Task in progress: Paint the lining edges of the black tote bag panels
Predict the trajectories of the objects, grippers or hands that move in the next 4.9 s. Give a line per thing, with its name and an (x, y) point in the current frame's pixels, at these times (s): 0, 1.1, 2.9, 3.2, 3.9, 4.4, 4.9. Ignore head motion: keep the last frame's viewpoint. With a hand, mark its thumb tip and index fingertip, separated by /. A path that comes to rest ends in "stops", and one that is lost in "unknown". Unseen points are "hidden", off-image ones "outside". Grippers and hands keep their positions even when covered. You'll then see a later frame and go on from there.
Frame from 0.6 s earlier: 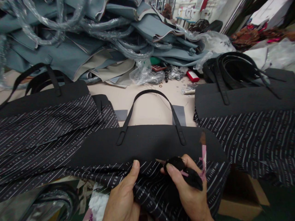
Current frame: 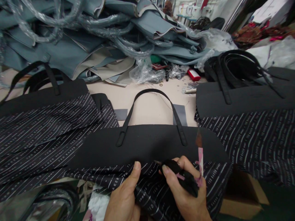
black tote panel with striped lining: (148, 165) (147, 165) (52, 119) stops
black tote panel with striped lining: (250, 118) (250, 118) (140, 171) (143, 169) (150, 164) (143, 165) (143, 165)
pink brush, snips and black cloth bunch: (182, 174) (183, 171) hidden (221, 162) (200, 171) (189, 171) (186, 171)

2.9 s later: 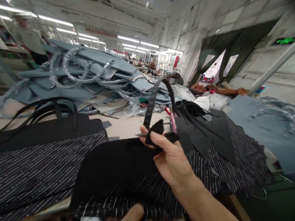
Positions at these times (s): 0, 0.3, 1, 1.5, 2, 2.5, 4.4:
black tote panel with striped lining: (129, 181) (127, 191) (136, 188) (129, 194) (129, 197) (130, 199) (44, 150)
pink brush, snips and black cloth bunch: (160, 133) (169, 162) (171, 183) (164, 183) (162, 184) (165, 181) (210, 123)
right hand: (152, 133)/(154, 133) (156, 160)/(158, 162) (159, 178)/(162, 187) (155, 180)/(160, 190) (153, 182)/(157, 191) (154, 179)/(159, 188) (205, 119)/(203, 119)

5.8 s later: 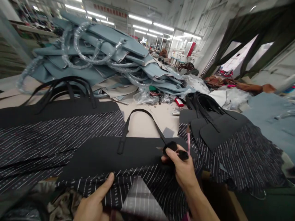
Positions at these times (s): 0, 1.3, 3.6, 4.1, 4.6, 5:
black tote panel with striped lining: (131, 172) (139, 172) (59, 131) stops
black tote panel with striped lining: (237, 140) (237, 140) (240, 137) (208, 146) (139, 162) (141, 172)
pink brush, snips and black cloth bunch: (176, 152) (165, 169) (217, 120) (220, 113) (173, 129) (177, 163)
left hand: (113, 176)/(102, 165) (134, 171)/(136, 169) unknown
right hand: (167, 147)/(169, 152) (157, 164)/(162, 175) (213, 115)/(212, 115) (211, 108)/(210, 109) (168, 124)/(164, 123) (169, 160)/(172, 166)

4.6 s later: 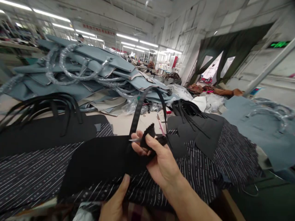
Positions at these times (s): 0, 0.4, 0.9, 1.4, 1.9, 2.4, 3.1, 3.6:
black tote panel with striped lining: (127, 175) (131, 185) (135, 180) (136, 178) (135, 184) (136, 185) (136, 187) (134, 189)
pink brush, snips and black cloth bunch: (153, 138) (166, 171) (164, 174) (161, 174) (160, 175) (160, 175) (159, 175) (163, 175)
left hand: (123, 179)/(118, 168) (122, 190)/(118, 183) (125, 180)/(126, 177) (131, 172)/(133, 172) (129, 178)/(129, 179) stops
right hand: (147, 135)/(145, 133) (158, 168)/(161, 175) (154, 171)/(160, 178) (154, 171)/(161, 181) (153, 171)/(160, 180) (152, 172)/(160, 182) (150, 172)/(158, 182) (155, 172)/(163, 182)

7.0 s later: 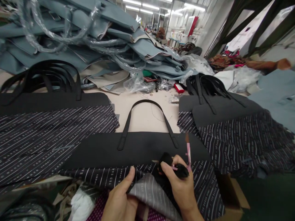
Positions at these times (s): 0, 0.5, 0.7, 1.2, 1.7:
left hand: (137, 168)/(136, 161) (135, 173)/(134, 166) (134, 174)/(133, 167) unknown

